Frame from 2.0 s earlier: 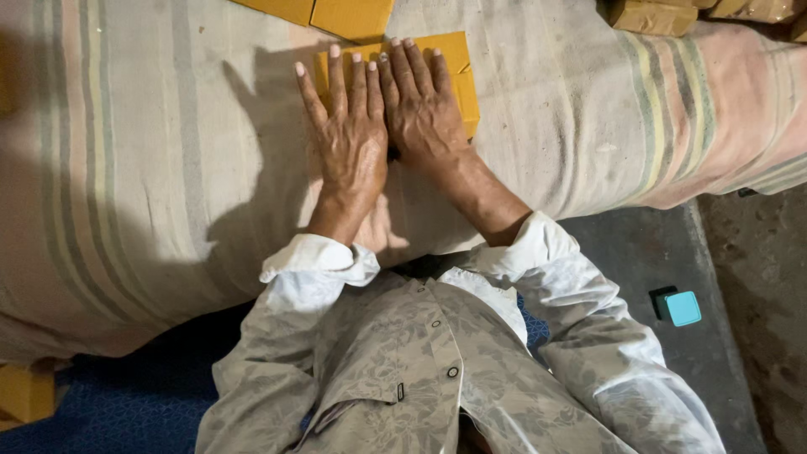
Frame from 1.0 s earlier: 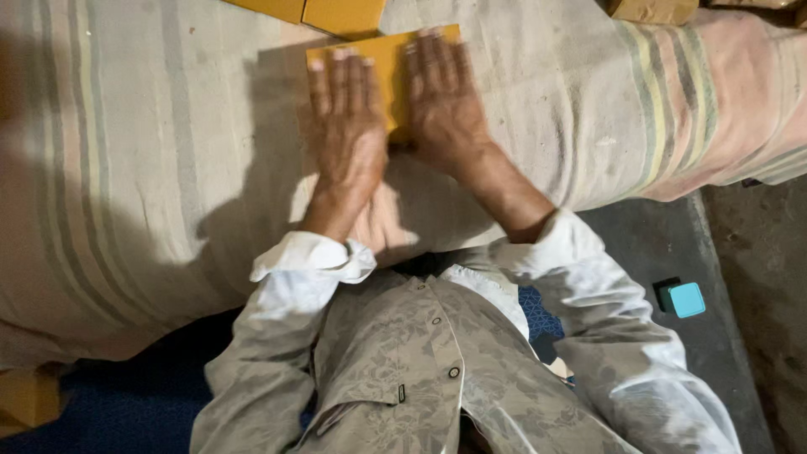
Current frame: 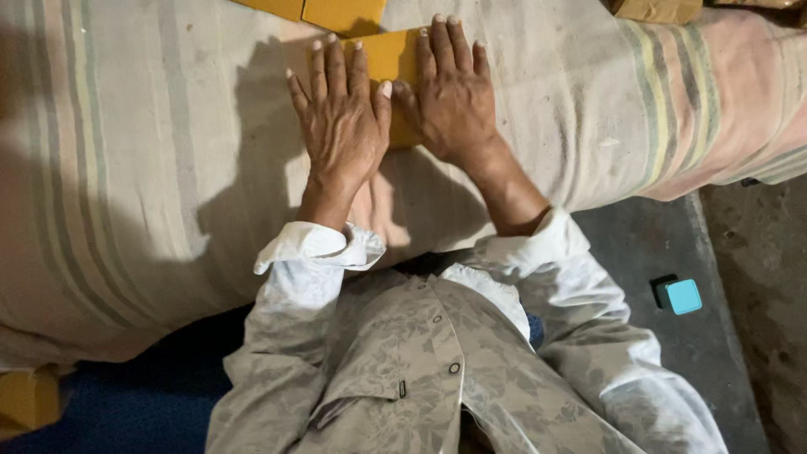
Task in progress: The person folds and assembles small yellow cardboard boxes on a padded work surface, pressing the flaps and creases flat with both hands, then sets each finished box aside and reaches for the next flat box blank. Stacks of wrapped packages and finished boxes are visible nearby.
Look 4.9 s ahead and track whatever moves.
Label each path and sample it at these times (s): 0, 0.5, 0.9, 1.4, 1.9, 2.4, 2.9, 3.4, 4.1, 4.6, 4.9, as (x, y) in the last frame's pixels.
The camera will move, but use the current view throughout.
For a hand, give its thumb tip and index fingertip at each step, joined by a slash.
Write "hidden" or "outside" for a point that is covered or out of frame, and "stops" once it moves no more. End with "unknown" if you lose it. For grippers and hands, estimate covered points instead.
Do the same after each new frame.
left hand: (381, 92)/(351, 54) (391, 59)/(364, 20) (372, 73)/(356, 21) (380, 61)/(359, 20) (367, 68)/(348, 28) (373, 54)/(361, 48) (366, 44)/(352, 45) (375, 51)/(359, 52) (377, 43)/(360, 49) (367, 41)/(347, 40) (390, 78)/(350, 27)
right hand: (401, 81)/(431, 28) (401, 59)/(414, 11) (390, 58)/(402, 15) (389, 56)/(405, 12) (388, 63)/(399, 16) (390, 39)/(407, 32) (411, 27)/(430, 34) (404, 40)/(427, 42) (400, 43)/(421, 39) (393, 82)/(431, 23) (415, 65)/(437, 17)

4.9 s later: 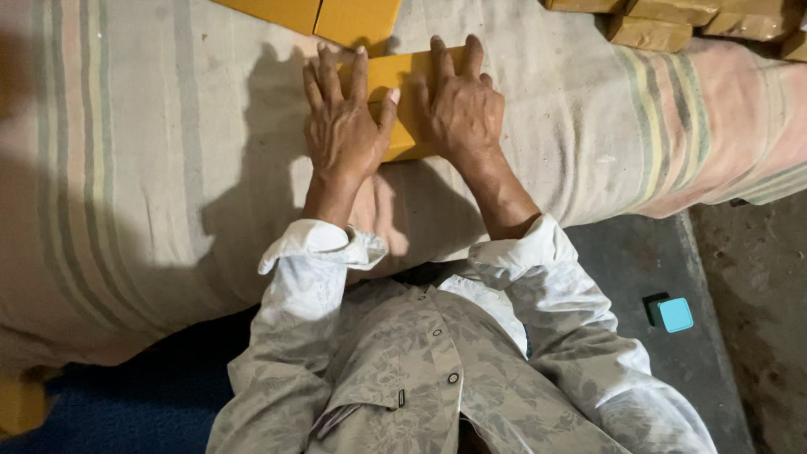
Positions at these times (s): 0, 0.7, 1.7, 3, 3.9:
left hand: (394, 91)/(357, 42) (361, 99)/(349, 54) (388, 100)/(361, 59) (374, 80)/(357, 51) (376, 82)/(352, 62)
right hand: (419, 80)/(441, 36) (432, 73)/(442, 33) (422, 80)/(434, 40) (432, 77)/(438, 39) (404, 74)/(452, 50)

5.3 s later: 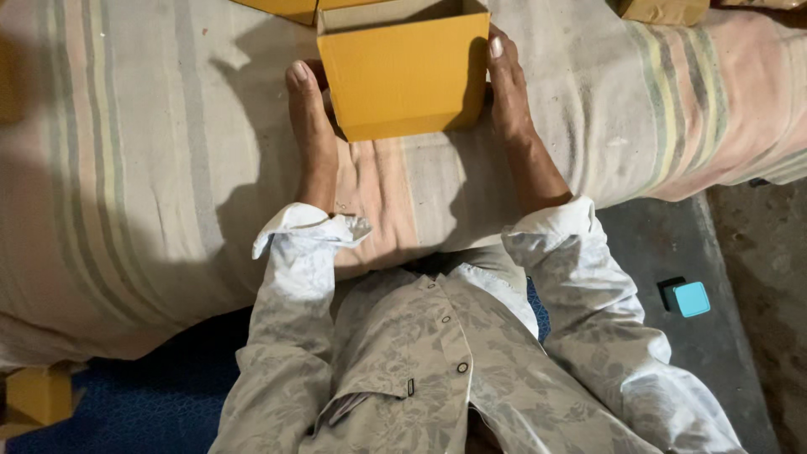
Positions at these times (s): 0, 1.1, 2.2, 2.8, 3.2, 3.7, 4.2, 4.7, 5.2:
yellow cardboard box: (406, 69) (408, 89) (401, 87) (400, 91) (398, 98) (402, 94) (403, 95) (401, 97) (399, 103)
left hand: (301, 72)/(322, 70) (357, 115)/(332, 87) (348, 129)/(323, 88) (353, 100)/(349, 84) (360, 101)/(317, 42) (352, 113)/(348, 72) (356, 113)/(351, 77) (386, 80)/(358, 51) (344, 61)/(332, 65)
right hand: (494, 41)/(480, 15) (480, 107)/(484, 65) (469, 91)/(443, 29) (430, 78)/(460, 29) (426, 79)/(468, 22) (340, 102)/(356, 57) (364, 87)/(376, 47) (413, 68)/(431, 46) (422, 63)/(435, 49)

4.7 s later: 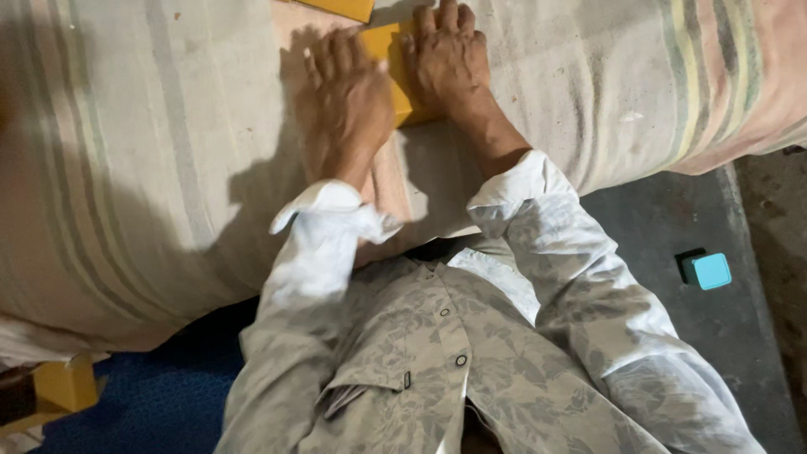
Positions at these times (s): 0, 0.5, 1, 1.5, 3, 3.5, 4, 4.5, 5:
left hand: (379, 55)/(348, 24) (334, 36)/(322, 40) (402, 30)/(387, 27) (349, 24)/(340, 30) (403, 113)/(384, 53) (383, 137)/(356, 55) (393, 107)/(358, 57) (380, 35)/(366, 9) (366, 58)/(346, 25)
right hand: (408, 40)/(428, 13) (418, 33)/(432, 16) (418, 33)/(436, 16) (366, 44)/(373, 22) (398, 99)/(404, 36) (421, 117)/(426, 33) (422, 102)/(434, 37) (364, 3)/(381, 11) (421, 39)/outside

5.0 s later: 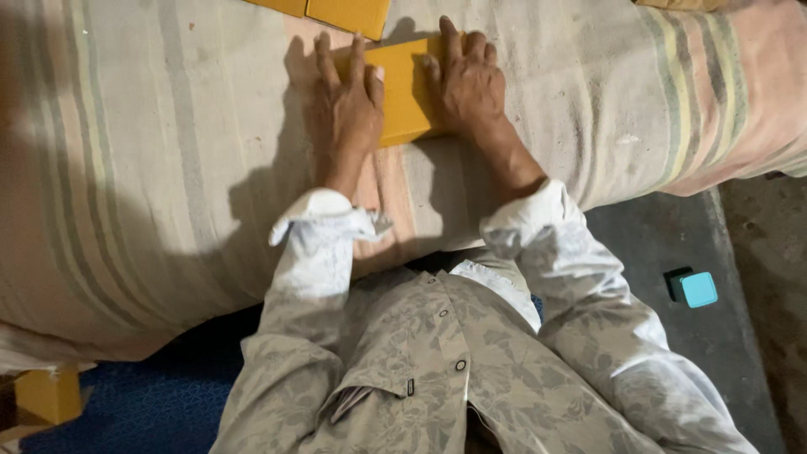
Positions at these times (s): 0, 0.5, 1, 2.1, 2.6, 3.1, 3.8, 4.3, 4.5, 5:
left hand: (372, 74)/(353, 42) (395, 149)/(379, 74) (404, 76)/(367, 35) (379, 58)/(359, 47) (375, 56)/(361, 51) (380, 55)/(360, 47) (377, 60)/(351, 55) (366, 65)/(355, 54) (368, 57)/(353, 50) (389, 55)/(308, 37)
right hand: (425, 58)/(452, 16) (421, 148)/(427, 52) (413, 134)/(442, 57) (395, 60)/(444, 34) (419, 45)/(443, 29) (400, 55)/(446, 30) (402, 51)/(446, 25) (430, 41)/(445, 29) (423, 49)/(444, 33) (425, 47)/(447, 29)

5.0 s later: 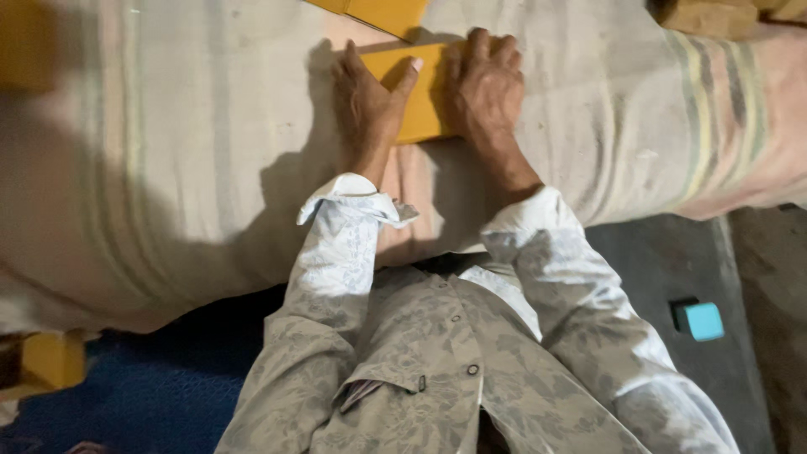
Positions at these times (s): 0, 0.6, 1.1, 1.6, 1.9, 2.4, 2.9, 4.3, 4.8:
yellow cardboard box: (426, 93) (403, 109) hidden hidden hidden hidden hidden hidden hidden
yellow cardboard box blank: (375, 11) (375, 11) (375, 11) outside outside (449, 60) (470, 84) (466, 53) (457, 57)
left hand: (417, 59)/(341, 36) (335, 116)/(317, 91) outside outside/(360, 10) outside/(361, 1) (419, 147)/(423, 160) (248, 59)/(311, 8) (351, 94)/(358, 51) (354, 90)/(351, 38)
right hand: (453, 54)/(475, 39) (517, 99)/(514, 85) (471, 116)/(477, 105) (454, 125)/(461, 111) (458, 112)/(474, 88) (518, 92)/(520, 72) (594, 72)/(558, 33) (430, 125)/(439, 54) (413, 129)/(408, 54)

